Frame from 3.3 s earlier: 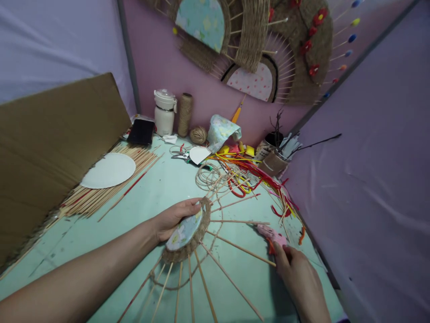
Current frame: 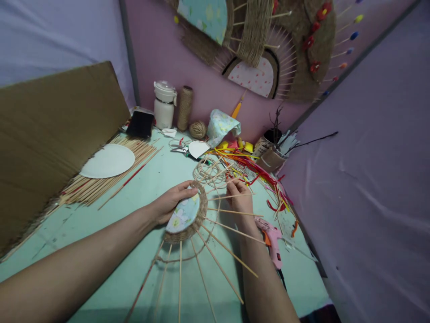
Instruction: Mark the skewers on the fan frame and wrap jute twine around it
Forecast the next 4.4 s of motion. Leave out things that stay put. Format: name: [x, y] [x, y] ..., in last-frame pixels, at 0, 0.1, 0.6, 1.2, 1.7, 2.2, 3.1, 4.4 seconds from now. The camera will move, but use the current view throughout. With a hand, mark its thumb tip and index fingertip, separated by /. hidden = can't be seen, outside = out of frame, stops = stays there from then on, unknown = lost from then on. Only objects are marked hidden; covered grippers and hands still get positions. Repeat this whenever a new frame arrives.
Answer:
floral fan frame with skewer spokes: [187, 220] [188, 221] [187, 223] [186, 224] [185, 228] [185, 228] [185, 229] [185, 225]
left hand: [201, 191]/[200, 188] [201, 193]/[201, 189] [204, 197]/[204, 193] [203, 198]/[203, 194] [204, 203]/[204, 199] [204, 201]/[204, 197] [206, 204]/[206, 200] [203, 198]/[204, 195]
right hand: [228, 179]/[224, 180] [221, 182]/[219, 190] [214, 191]/[218, 198] [220, 190]/[217, 193] [216, 195]/[221, 200] [214, 194]/[222, 201] [214, 192]/[223, 201] [213, 193]/[214, 193]

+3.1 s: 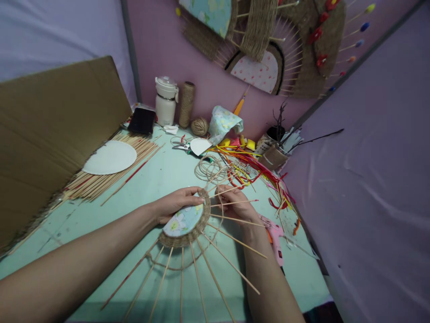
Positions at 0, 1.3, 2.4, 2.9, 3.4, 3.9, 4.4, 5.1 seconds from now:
floral fan frame with skewer spokes: [187, 226] [187, 221] [187, 226] [186, 227] [187, 228] [188, 236] [191, 240] [190, 240]
pink hot glue gun: [275, 233] [275, 233] [275, 233] [271, 226] [272, 231] [319, 233] [256, 221] [247, 221]
left hand: [208, 201]/[208, 197] [205, 195]/[206, 192] [207, 200]/[206, 197] [208, 201]/[206, 197] [208, 203]/[206, 199] [211, 212]/[209, 210] [212, 216]/[210, 212] [213, 216]/[210, 212]
right hand: [216, 189]/[225, 199] [214, 190]/[216, 190] [218, 187]/[222, 177] [263, 216]/[263, 220] [263, 235]/[272, 243] [303, 237]/[297, 239] [244, 227]/[237, 213] [237, 226]/[231, 213]

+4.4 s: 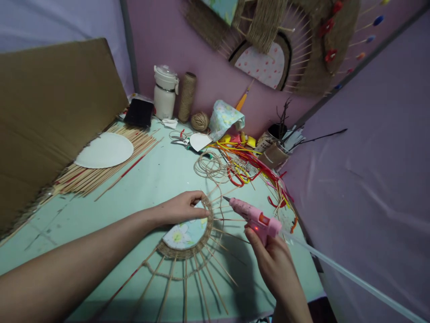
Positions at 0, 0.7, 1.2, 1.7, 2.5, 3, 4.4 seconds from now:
floral fan frame with skewer spokes: [189, 238] [189, 238] [189, 239] [189, 236] [189, 228] [185, 233] [185, 232]
pink hot glue gun: [259, 222] [249, 220] [249, 220] [275, 221] [271, 226] stops
left hand: [212, 214]/[209, 209] [212, 214]/[209, 210] [212, 214]/[208, 210] [212, 211]/[209, 208] [209, 200]/[208, 196] [205, 205]/[213, 199] [206, 204]/[211, 200]
right hand: [245, 226]/[238, 211] [237, 224]/[231, 211] [236, 225]/[231, 209] [259, 224]/[256, 227] [272, 221]/[272, 223] [222, 178]/[215, 177] [219, 185]/[215, 190]

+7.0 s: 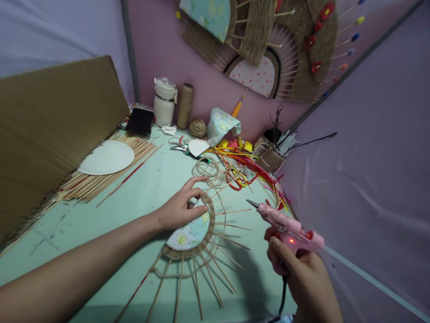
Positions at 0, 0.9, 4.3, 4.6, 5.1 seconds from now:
floral fan frame with skewer spokes: [191, 235] [190, 235] [190, 229] [190, 223] [190, 228]
pink hot glue gun: [292, 233] [258, 214] [272, 210] [278, 231] [277, 237]
left hand: [208, 208]/[207, 206] [207, 208]/[207, 204] [206, 200]/[207, 199] [205, 193]/[205, 194] [208, 197]/[210, 197]
right hand: [270, 235]/[267, 239] [242, 220]/[242, 229] [262, 211]/[256, 218] [275, 227]/[270, 236] [275, 238]/[281, 255]

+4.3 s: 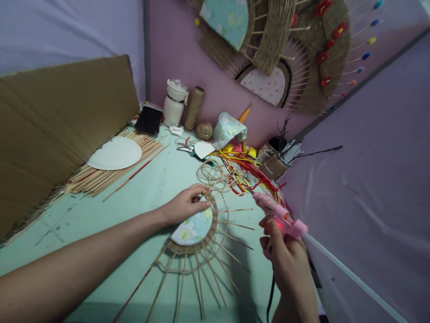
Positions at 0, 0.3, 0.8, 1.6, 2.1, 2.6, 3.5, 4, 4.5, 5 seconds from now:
floral fan frame with skewer spokes: [195, 231] [195, 225] [195, 230] [188, 246] [184, 254] [185, 249] [185, 247] [186, 244] [186, 241] [186, 239]
pink hot glue gun: [281, 219] [282, 240] [280, 246] stops
loose jute twine: [213, 175] [213, 175] [213, 175] [211, 176] [212, 178] [211, 178] [215, 185] stops
left hand: [212, 204]/[213, 202] [212, 196]/[211, 197] [215, 200]/[216, 201] [214, 216]/[220, 214] [214, 230]/[223, 224] [212, 224]/[221, 210] [211, 222]/[220, 200] [213, 219]/[220, 198] [211, 216]/[219, 196] [211, 212]/[219, 192]
right hand: [268, 218]/[261, 226] [278, 236]/[272, 244] [277, 247]/[281, 265] [219, 181]/[217, 187] [208, 185]/[206, 181] [228, 179]/[225, 178] [244, 198]/[237, 199] [251, 197]/[245, 198] [257, 188]/[242, 196] [253, 186]/[247, 187]

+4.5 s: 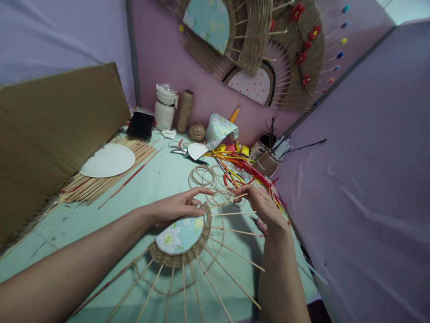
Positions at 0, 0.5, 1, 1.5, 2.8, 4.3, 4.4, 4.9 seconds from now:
floral fan frame with skewer spokes: [183, 240] [182, 238] [184, 243] [184, 245] [185, 239] [189, 233] stops
loose jute twine: [209, 183] [209, 184] [207, 184] [207, 184] [206, 184] [223, 186] [223, 186] [220, 182]
left hand: [206, 214]/[213, 195] [206, 211]/[213, 191] [206, 216]/[215, 198] [206, 219]/[213, 205] [208, 213]/[214, 199] [215, 198]/[207, 201] [214, 200]/[207, 202] [206, 200]/[206, 204]
right hand: [249, 184]/[236, 193] [246, 182]/[240, 184] [217, 198]/[217, 191] [214, 196]/[215, 198] [218, 202]/[215, 204] [215, 204]/[211, 205] stops

